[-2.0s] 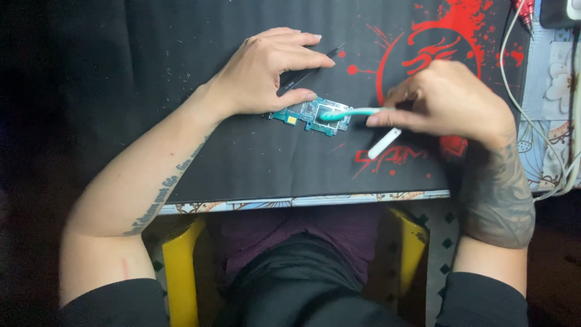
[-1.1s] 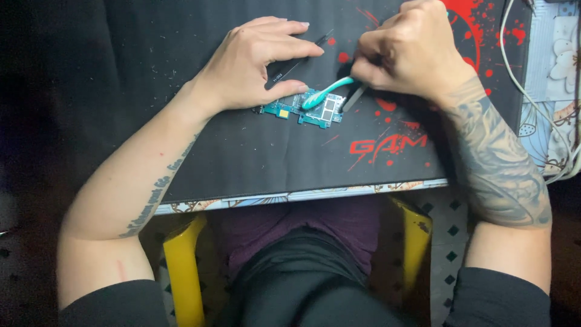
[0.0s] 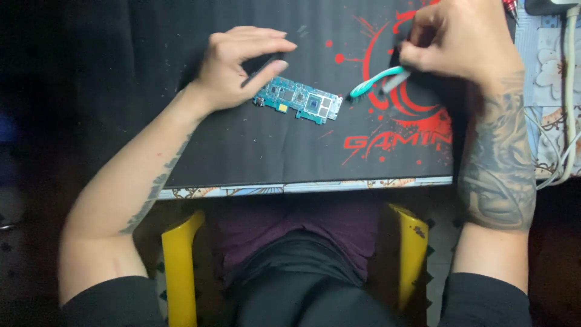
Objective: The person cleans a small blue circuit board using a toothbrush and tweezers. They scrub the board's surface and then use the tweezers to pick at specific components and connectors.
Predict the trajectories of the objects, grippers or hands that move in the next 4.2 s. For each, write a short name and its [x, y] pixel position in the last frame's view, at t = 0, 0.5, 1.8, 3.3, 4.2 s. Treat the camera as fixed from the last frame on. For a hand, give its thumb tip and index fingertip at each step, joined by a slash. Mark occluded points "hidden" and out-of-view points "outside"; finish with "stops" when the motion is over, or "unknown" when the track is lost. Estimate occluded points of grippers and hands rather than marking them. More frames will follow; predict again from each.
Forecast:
teal and white toothbrush: [407, 67] [393, 33] stops
black tweezers: [263, 66] [249, 57] [258, 83] stops
silver perforated tweezers: [401, 77] [350, 44] [342, 104] stops
left hand: [284, 62]/[291, 49] [263, 54]/[267, 35] [279, 82]/[277, 89] [284, 87]/[281, 88] [284, 87]/[281, 88]
right hand: [406, 49]/[416, 48] [336, 55]/[349, 85] [319, 100]/[337, 104] [321, 97]/[334, 107] [323, 93]/[332, 105]

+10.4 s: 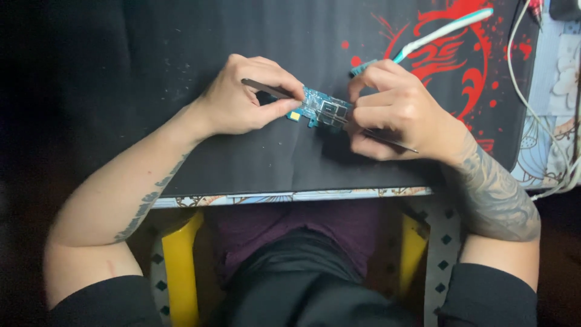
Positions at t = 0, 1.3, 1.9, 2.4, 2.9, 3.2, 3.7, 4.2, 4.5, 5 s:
small blue circuit board: [309, 104] [310, 105] [302, 121] [304, 110] [303, 108] [303, 109] [303, 109] [303, 109] [304, 108] [313, 113]
black tweezers: [272, 91] [272, 89] [268, 95] [270, 99] [267, 93] [265, 90] [267, 92] [267, 92] [267, 92] [274, 122]
silver perforated tweezers: [372, 133] [376, 130] [336, 82] [357, 117] [358, 120] [354, 128] [353, 135] [353, 138] [352, 140] [340, 101]
left hand: [297, 101]/[302, 99] [298, 101]/[301, 100] [296, 117]/[298, 114] [294, 110]/[297, 111] [292, 103]/[295, 104] [292, 104]/[293, 103] [288, 104]/[293, 105] [289, 104]/[294, 105] [289, 104]/[294, 105] [294, 150]/[299, 146]
right hand: [344, 126]/[366, 133] [347, 125]/[363, 130] [335, 126]/[327, 89] [347, 118]/[357, 125] [345, 121]/[360, 125] [339, 129]/[349, 132] [338, 141]/[351, 137] [336, 143]/[354, 138] [335, 139]/[358, 139] [330, 125]/[318, 96]

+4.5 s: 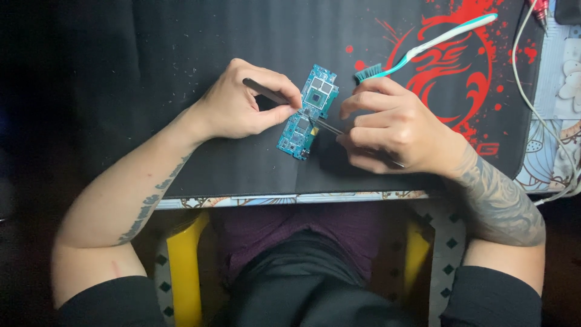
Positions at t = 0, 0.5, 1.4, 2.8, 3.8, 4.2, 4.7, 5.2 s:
small blue circuit board: [308, 112] [317, 116] [301, 124] stops
black tweezers: [271, 95] [278, 125] [266, 102] stops
silver perforated tweezers: [356, 143] [344, 104] [373, 150] [347, 157] stops
left hand: [294, 107]/[298, 108] [297, 152]/[303, 149] [284, 109]/[286, 115] [289, 114]/[290, 118] stops
right hand: [338, 142]/[361, 142] [334, 128]/[322, 100] [339, 137]/[351, 138] [319, 147]/[337, 149] [319, 154]/[338, 153] [320, 153]/[339, 152] [323, 142]/[344, 147] [316, 153]/[336, 148]

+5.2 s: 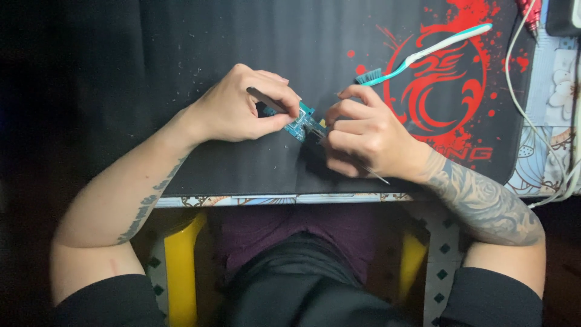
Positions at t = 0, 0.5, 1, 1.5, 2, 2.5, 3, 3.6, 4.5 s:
small blue circuit board: [302, 123] [302, 123] [302, 122] [302, 123] [303, 123] [302, 123] [302, 123] [304, 124] [315, 117]
silver perforated tweezers: [348, 153] [348, 155] [347, 156] [347, 155] [349, 154] [348, 158] [349, 157] [353, 145] [309, 120]
left hand: [291, 117]/[296, 118] [291, 116]/[294, 117] [292, 117]/[295, 118] [290, 117]/[295, 118] [291, 114]/[295, 119] [291, 115]/[295, 120] [291, 114]/[295, 119] [291, 117]/[294, 118] [300, 125]/[302, 124]
right hand: [318, 152]/[337, 148] [321, 150]/[339, 151] [318, 153]/[334, 153] [320, 153]/[339, 151] [326, 141]/[342, 146] [324, 145]/[347, 152] [327, 146]/[347, 151] [327, 143]/[322, 131] [327, 122]/[337, 120]

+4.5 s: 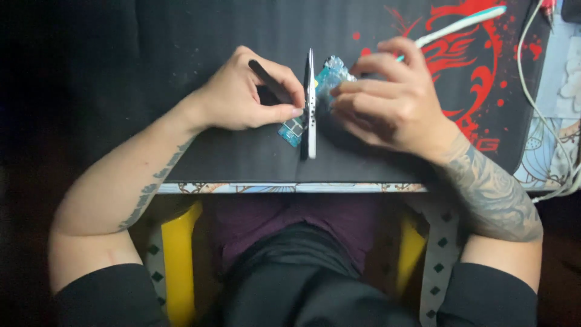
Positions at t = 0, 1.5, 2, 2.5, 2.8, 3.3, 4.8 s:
black tweezers: [273, 85] [270, 70] [277, 74] [272, 90] [281, 95] stops
silver perforated tweezers: [310, 104] [424, 98] [426, 81] [411, 87] [394, 101] [381, 112] [380, 119]
left hand: [300, 109]/[303, 108] [304, 92]/[304, 86] [312, 97]/[307, 90] [311, 98]/[311, 88] [311, 104]/[312, 104] [305, 105]/[314, 105] [303, 106]/[313, 106]
right hand: [329, 106]/[340, 104] [382, 77]/[382, 67] [428, 69]/[389, 88] [361, 100]/[370, 96] [344, 115]/[352, 114] [342, 112]/[351, 119] [338, 113]/[351, 122]

